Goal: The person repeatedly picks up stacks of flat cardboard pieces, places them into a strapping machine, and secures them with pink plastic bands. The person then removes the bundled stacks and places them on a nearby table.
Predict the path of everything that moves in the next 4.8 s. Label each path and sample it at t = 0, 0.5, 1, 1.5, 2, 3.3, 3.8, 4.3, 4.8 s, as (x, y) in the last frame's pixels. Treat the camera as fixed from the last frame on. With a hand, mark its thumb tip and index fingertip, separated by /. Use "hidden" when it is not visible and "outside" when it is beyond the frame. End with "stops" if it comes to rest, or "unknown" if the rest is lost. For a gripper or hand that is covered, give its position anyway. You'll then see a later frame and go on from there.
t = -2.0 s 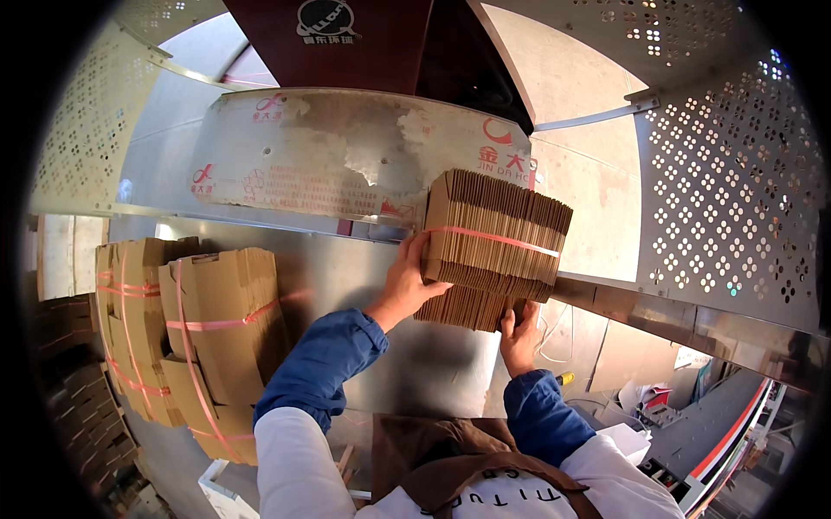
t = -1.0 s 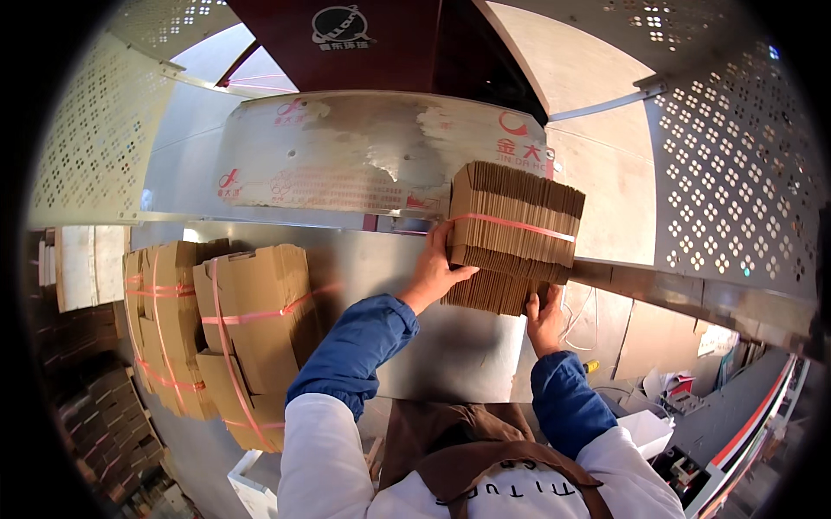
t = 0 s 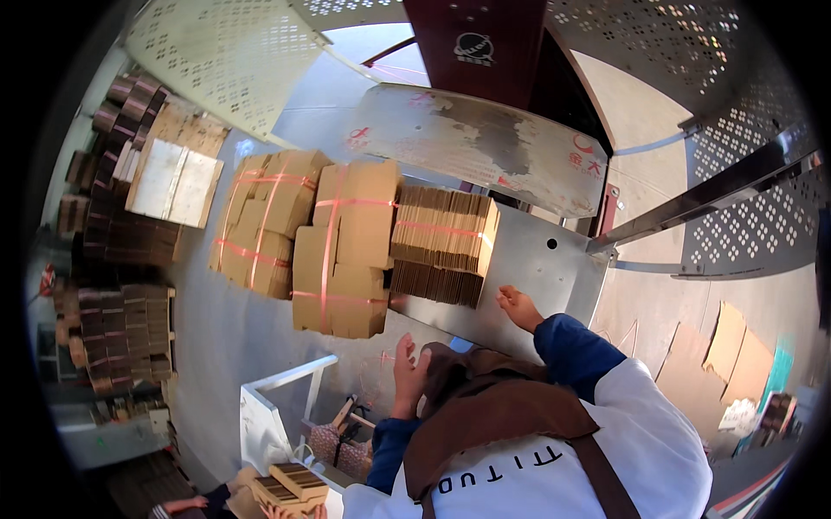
left hand: (428, 353)/(410, 336) (428, 389)/(407, 377) (353, 462)/(346, 469) (336, 484)/(345, 491) (334, 485)/(350, 497) (351, 490)/(358, 490) stops
right hand: (495, 301)/(499, 292) (513, 327)/(521, 325) (431, 327)/(443, 322) (392, 356)/(394, 348) (325, 361)/(331, 358) (278, 445)/(282, 437) (288, 414)/(287, 405) stops

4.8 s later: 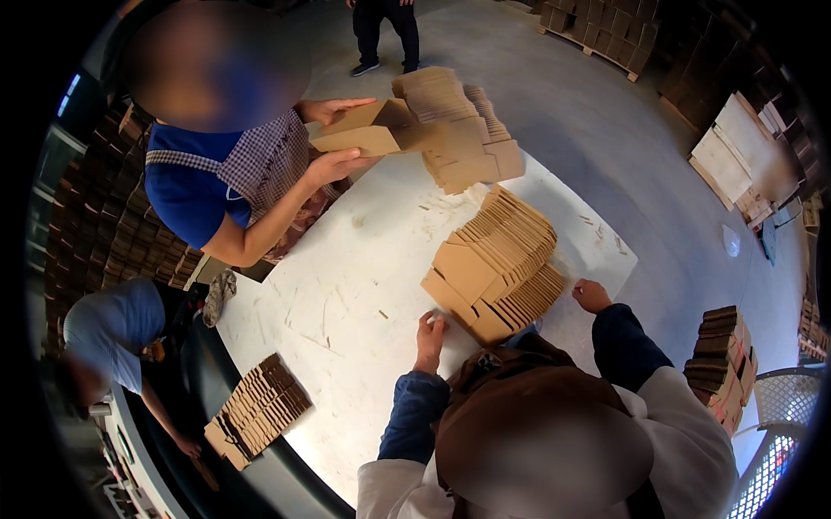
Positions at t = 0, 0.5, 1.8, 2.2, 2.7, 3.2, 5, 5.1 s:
stack of flat cardboard blanks: (497, 266) (497, 266) (497, 266) (497, 266) (497, 266) (484, 273) (472, 269) (468, 271)
single flat cardboard blank: (475, 163) (468, 166) (507, 162) (477, 245) (418, 304) (452, 281) hidden hidden
left hand: (439, 318)/(431, 314) (434, 322)/(426, 323) (492, 217)/(448, 194) (471, 258)/(430, 236) (398, 321)/(383, 316) (452, 304)/(433, 302) (454, 277)/(432, 271) (452, 276)/(428, 273)
right hand: (571, 289)/(576, 286) (496, 170)/(495, 153) (562, 145)/(574, 143) (514, 253)/(509, 229) (435, 289)/(445, 285) (501, 219)/(510, 201) (492, 257)/(482, 240) (486, 260)/(478, 243)

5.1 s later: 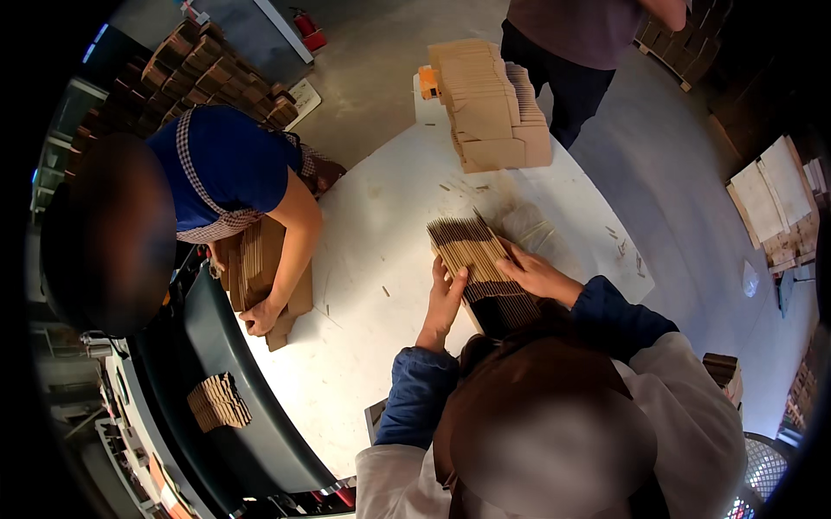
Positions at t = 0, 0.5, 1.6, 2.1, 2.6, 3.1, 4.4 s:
stack of flat cardboard blanks: (480, 270) (485, 269) (487, 259) (491, 261) (491, 265) (493, 268) (484, 289)
left hand: (464, 269)/(442, 257) (485, 255)/(424, 232) (483, 252)/(428, 228) (472, 252)/(429, 228) (472, 250)/(428, 226) (472, 250)/(427, 226) (448, 257)/(413, 235)
right hand: (500, 261)/(498, 239) (500, 256)/(503, 250) (511, 254)/(500, 230) (489, 271)/(499, 244) (488, 271)/(498, 244) (501, 260)/(497, 239) (482, 277)/(486, 251)

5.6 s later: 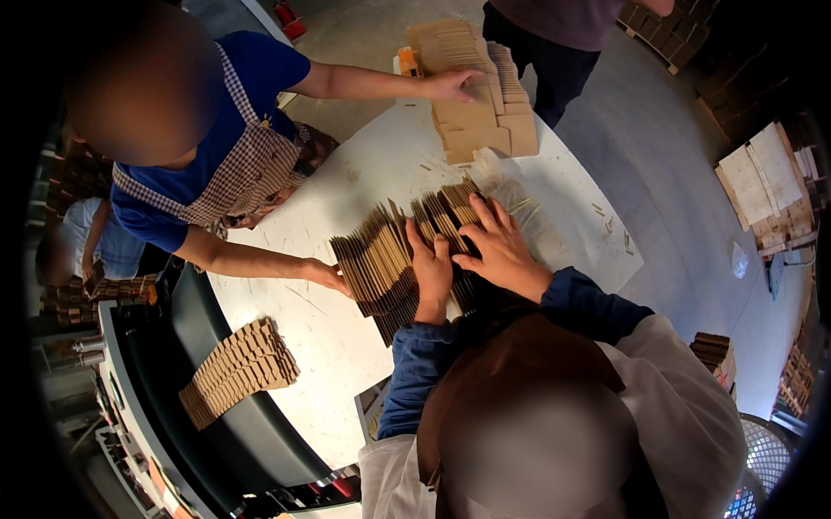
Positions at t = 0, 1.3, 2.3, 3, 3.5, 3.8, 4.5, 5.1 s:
stack of flat cardboard blanks: (454, 247) (438, 258) (417, 269) (434, 303) (424, 373) (436, 457) outside (527, 515)
left hand: (441, 238)/(406, 221) (357, 278)/(368, 268) (333, 295)/(355, 287) (381, 310)/(395, 307) (403, 426)/(400, 411) (451, 498)/(449, 479) (521, 517)/(538, 517) (523, 492)/(549, 494)
right hand: (462, 255)/(467, 234) (503, 216)/(490, 213) (472, 226)/(465, 215) (447, 240)/(458, 248) (403, 331)/(404, 324) (396, 443)/(387, 436) outside outside

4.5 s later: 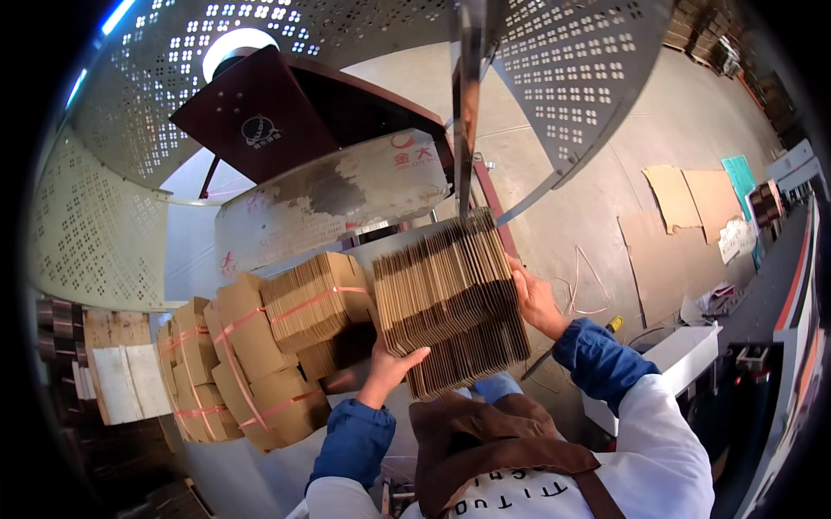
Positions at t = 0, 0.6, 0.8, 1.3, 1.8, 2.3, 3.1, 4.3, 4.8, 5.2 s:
stack of flat cardboard blanks: (449, 302) (425, 287) (426, 268) (426, 255) (420, 229) (423, 224) (416, 226) (427, 217) stops
left hand: (425, 354)/(401, 319) (422, 338)/(386, 315) (414, 314)/(381, 291) (414, 299)/(375, 279) (402, 263)/(370, 249) (403, 262)/(372, 248) (397, 259)/(367, 241) (404, 259)/(374, 241) stops
right hand: (515, 272)/(506, 255) (475, 253)/(468, 243) (486, 246)/(477, 243) (474, 282)/(482, 275) (467, 254)/(473, 240) (469, 255)/(477, 244) (463, 254)/(470, 238) (469, 252)/(475, 239) stops

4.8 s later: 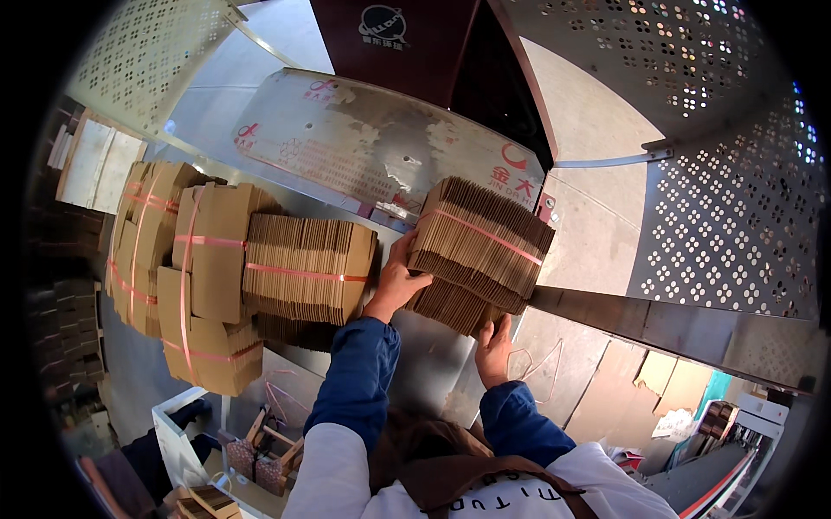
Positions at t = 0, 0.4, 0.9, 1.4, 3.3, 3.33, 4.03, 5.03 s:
left hand: (430, 274)/(413, 231) (431, 273)/(415, 230) (433, 274)/(416, 229) (433, 273)/(416, 232) (441, 263)/(428, 226) (441, 263)/(428, 226) (441, 265)/(429, 228) (450, 265)/(433, 229)

